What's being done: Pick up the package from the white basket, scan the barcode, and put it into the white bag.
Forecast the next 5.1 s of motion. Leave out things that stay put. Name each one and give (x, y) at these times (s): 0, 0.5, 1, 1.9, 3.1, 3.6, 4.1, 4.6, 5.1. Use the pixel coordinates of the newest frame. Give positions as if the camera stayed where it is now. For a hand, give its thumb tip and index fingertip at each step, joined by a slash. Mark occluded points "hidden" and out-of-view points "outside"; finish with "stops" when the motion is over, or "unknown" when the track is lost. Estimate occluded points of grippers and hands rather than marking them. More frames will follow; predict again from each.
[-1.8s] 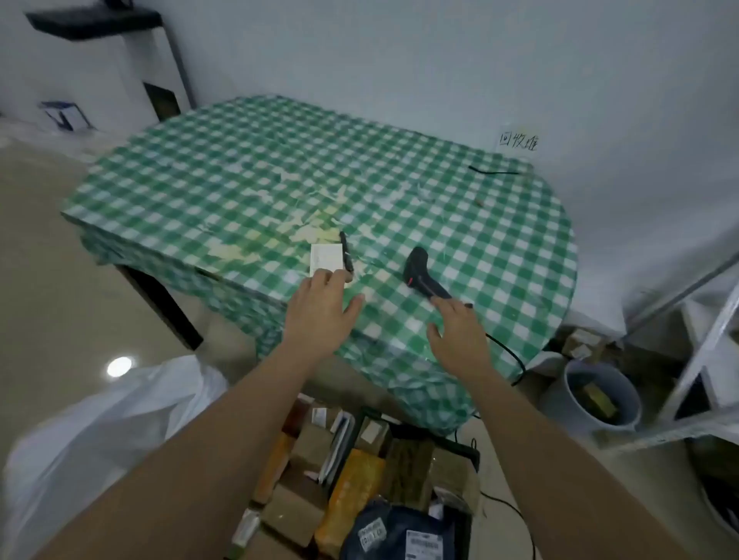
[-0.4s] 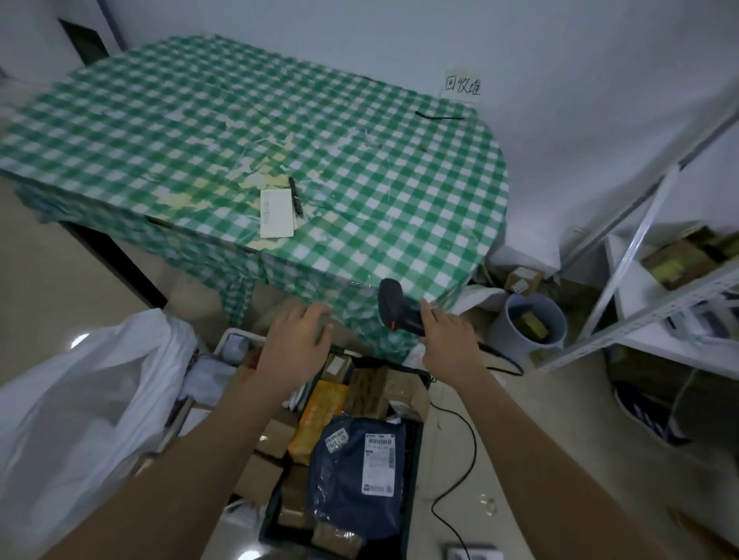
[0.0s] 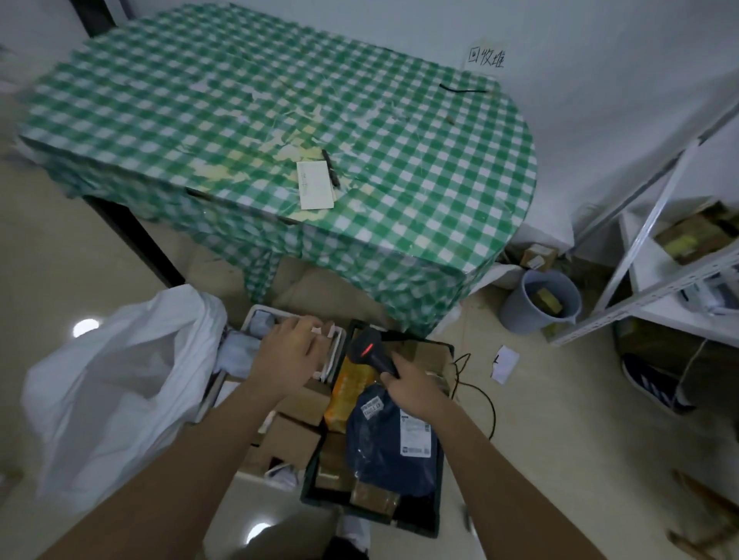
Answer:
black handheld barcode scanner: (371, 351) (232, 370) (233, 368) (207, 451) (236, 433) (235, 410) (218, 418) (220, 417) (211, 457)
left hand: (319, 336)/(318, 330) (173, 383)/(181, 368) (221, 384)/(221, 370) (207, 455)/(175, 434) (213, 466)/(186, 435) (173, 442)/(176, 431) (191, 432)/(186, 428) (192, 436)/(188, 417) (174, 429)/(162, 416)
right hand: (382, 373)/(382, 362) (250, 391)/(260, 397) (242, 380)/(246, 385) (229, 453)/(230, 460) (235, 432)/(239, 440) (234, 416)/(243, 412) (222, 435)/(229, 422) (230, 425)/(233, 420) (222, 459)/(232, 460)

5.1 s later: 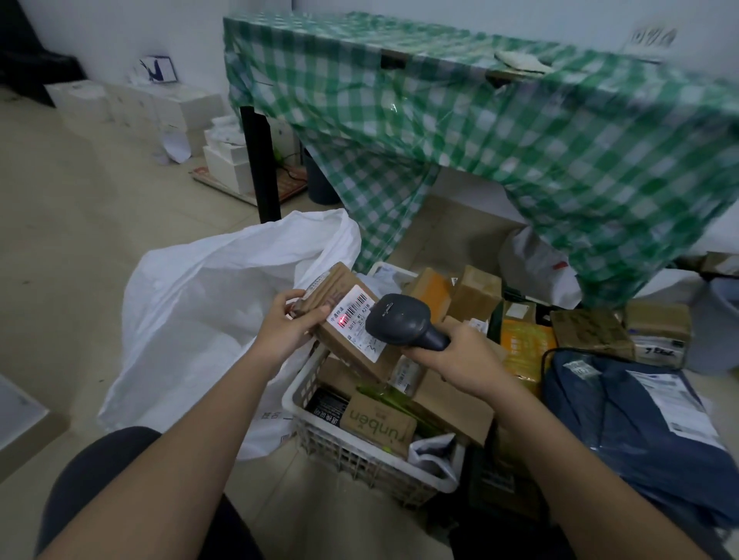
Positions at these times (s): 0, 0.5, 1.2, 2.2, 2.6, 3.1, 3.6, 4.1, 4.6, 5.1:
black handheld barcode scanner: (403, 322) (389, 322) (339, 259) (502, 352) (515, 353) (460, 340) (447, 335) (441, 352) (411, 354) (412, 367)
flat brown box with 3004 sticker: (352, 320) (339, 316) (239, 308) hidden hidden hidden hidden hidden hidden hidden
taped brown box with handwritten 2: (453, 406) (453, 406) (453, 406) (458, 397) (449, 398) (395, 361) (385, 370) (384, 369) (361, 358) (358, 355)
left hand: (327, 307)/(309, 293) (314, 303)/(296, 286) (238, 278)/(216, 253) (450, 390)/(426, 369) (441, 389)/(415, 366) (372, 347)/(353, 330) (357, 348)/(343, 344) (366, 358)/(345, 357) (340, 346)/(332, 330) (336, 345)/(327, 327)
right hand: (403, 349)/(420, 351) (390, 350)/(412, 358) (335, 280)/(346, 287) (490, 374)/(497, 381) (500, 374)/(504, 385) (443, 357)/(445, 355) (432, 352)/(435, 349) (428, 379)/(433, 372) (420, 380)/(428, 379) (423, 396)/(441, 402)

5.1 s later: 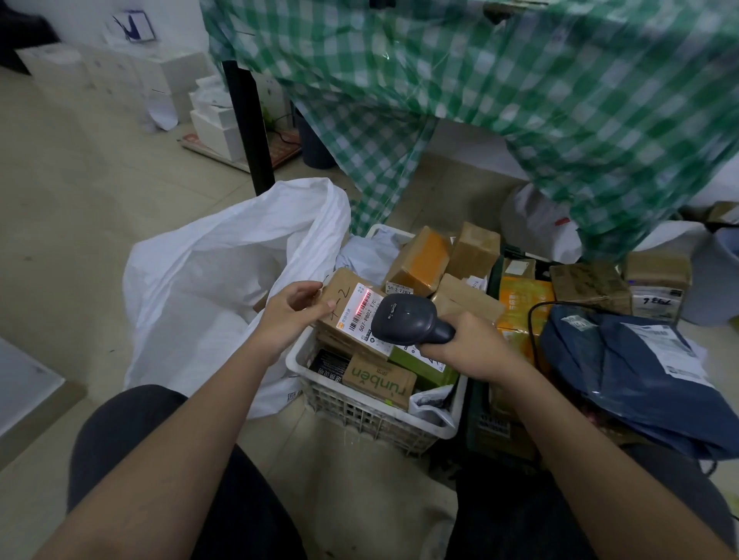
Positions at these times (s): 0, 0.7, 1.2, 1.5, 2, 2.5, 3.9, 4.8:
black handheld barcode scanner: (409, 321) (347, 268) (362, 255) (429, 281) (450, 298) (444, 309) (437, 281) (390, 288)
taped brown box with handwritten 2: (357, 314) (264, 275) (248, 316) (240, 336) stops
brown runben box marked 2490: (379, 379) (379, 379) (379, 379) (379, 379) (379, 379) (385, 381) (373, 313) (366, 370)
left hand: (333, 303)/(324, 286) (230, 268)/(212, 255) (271, 263)/(263, 250) (346, 287)/(341, 274) (389, 346)/(371, 333) (378, 401)/(363, 350) (335, 283)/(337, 292) (377, 316)/(362, 283)
right hand: (420, 348)/(437, 353) (348, 295)/(361, 300) (356, 275)/(370, 285) (420, 302)/(432, 314) (442, 320)/(447, 329) (437, 331)/(445, 342) (417, 299)/(426, 298) (383, 326)/(383, 301)

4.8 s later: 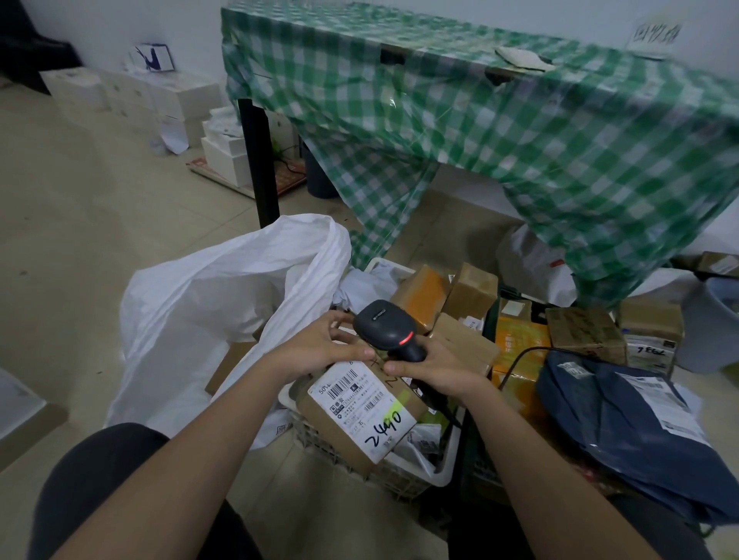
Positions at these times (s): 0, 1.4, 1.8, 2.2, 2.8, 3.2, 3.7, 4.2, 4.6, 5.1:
black handheld barcode scanner: (389, 329) (398, 328) (379, 322) (336, 296) (383, 313) (448, 347) (453, 353) (402, 344) (388, 346) (385, 342)
brown runben box marked 2490: (360, 410) (338, 314) (326, 312) (229, 308) (230, 337) stops
green package with white label: (430, 418) (430, 418) (430, 418) (430, 418) (430, 418) (409, 381) (409, 383) (343, 348) (335, 340) (332, 335)
left hand: (376, 358)/(361, 323) (315, 318)/(291, 295) (294, 317)/(272, 295) (200, 302)/(169, 275) (302, 310)/(299, 292) (389, 367)/(371, 364) (394, 374)/(365, 359) (321, 324)/(300, 314) (311, 315)/(291, 302) (307, 310)/(287, 298)
right hand: (380, 368)/(382, 342) (389, 354)/(405, 365) (371, 350)/(380, 350) (326, 318)/(340, 317) (375, 331)/(382, 331) (436, 365)/(445, 368) (441, 369)/(449, 374) (398, 367)/(404, 364) (388, 377)/(404, 382) (386, 374)/(404, 380)

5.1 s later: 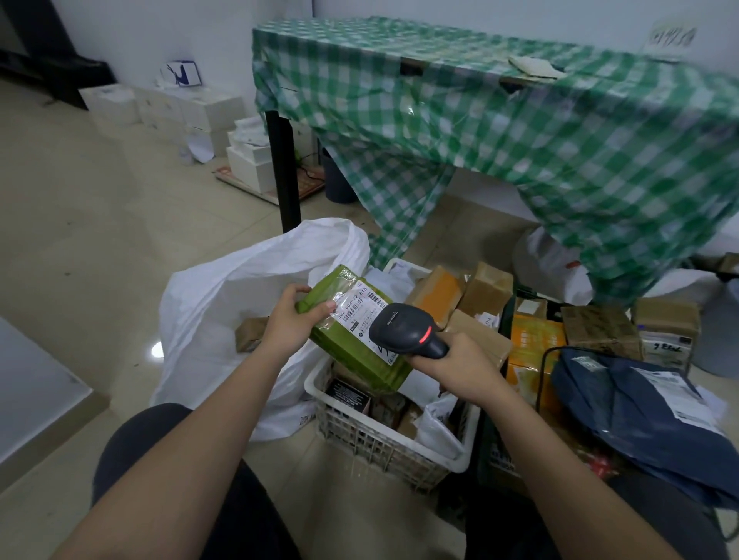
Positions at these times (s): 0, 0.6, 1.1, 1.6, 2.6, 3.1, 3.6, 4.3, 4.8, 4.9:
black handheld barcode scanner: (406, 330) (353, 285) (372, 291) (442, 318) (441, 344) (435, 338) (402, 358) (393, 363) (397, 371) (397, 367)
green package with white label: (356, 327) (258, 271) (294, 287) stops
brown box with yellow-cornered label: (364, 355) (364, 355) (364, 355) (364, 355) (372, 349) (365, 351) (349, 386) (355, 401) (356, 391) (356, 392)
left hand: (335, 301)/(316, 291) (240, 256)/(216, 238) (295, 288)/(296, 270) (375, 321)/(369, 304) (390, 388)/(352, 345) (386, 355)/(339, 307) (371, 410)/(320, 355) (349, 417)/(331, 341) (346, 381)/(304, 372) (338, 380)/(308, 384)
right hand: (408, 359)/(425, 365) (349, 305)/(359, 310) (366, 309)/(377, 313) (436, 336)/(446, 347) (434, 359)/(443, 370) (428, 358)/(437, 368) (395, 375)/(405, 384) (381, 380)/(388, 390) (387, 388)/(398, 391) (388, 384)/(397, 389)

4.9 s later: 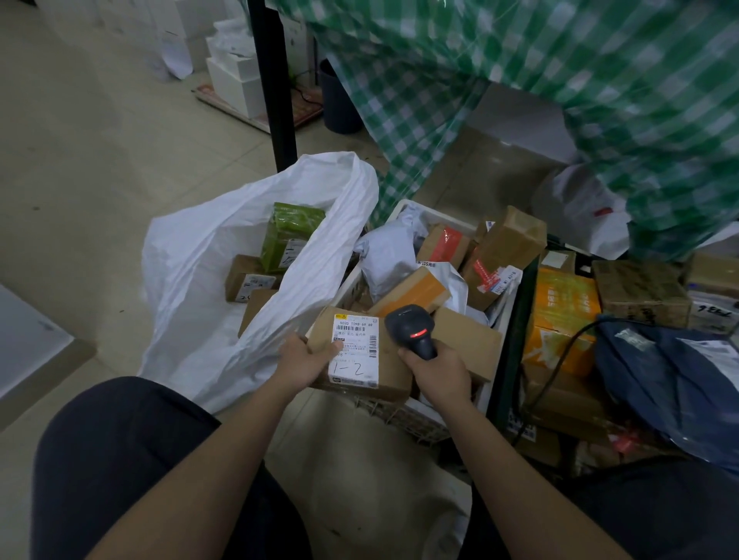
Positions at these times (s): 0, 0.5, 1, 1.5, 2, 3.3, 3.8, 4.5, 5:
black handheld barcode scanner: (411, 329) (438, 281) (452, 279) (452, 287) (407, 249) (399, 247) (467, 282) (490, 253) (467, 249)
brown box with yellow-cornered label: (361, 352) (373, 316) (385, 268) (394, 262) (323, 230) (262, 258) stops
brown box with orange tape: (411, 293) (411, 293) (411, 293) (411, 293) (411, 293) (411, 293) (407, 295) (423, 253) (410, 286)
left hand: (342, 340)/(308, 342) (336, 331)/(320, 308) (366, 292)/(330, 259) (374, 289)/(337, 252) (304, 262)/(270, 229) (284, 261)/(292, 243) (400, 330)/(399, 296) (412, 275)/(378, 258) (380, 287)/(359, 273)
right hand: (400, 348)/(410, 353) (423, 300)/(432, 308) (441, 304)/(450, 317) (445, 317)/(456, 335) (394, 276)/(405, 276) (390, 266)/(395, 267) (456, 298)/(461, 297) (461, 265)/(470, 268) (435, 280)/(455, 266)

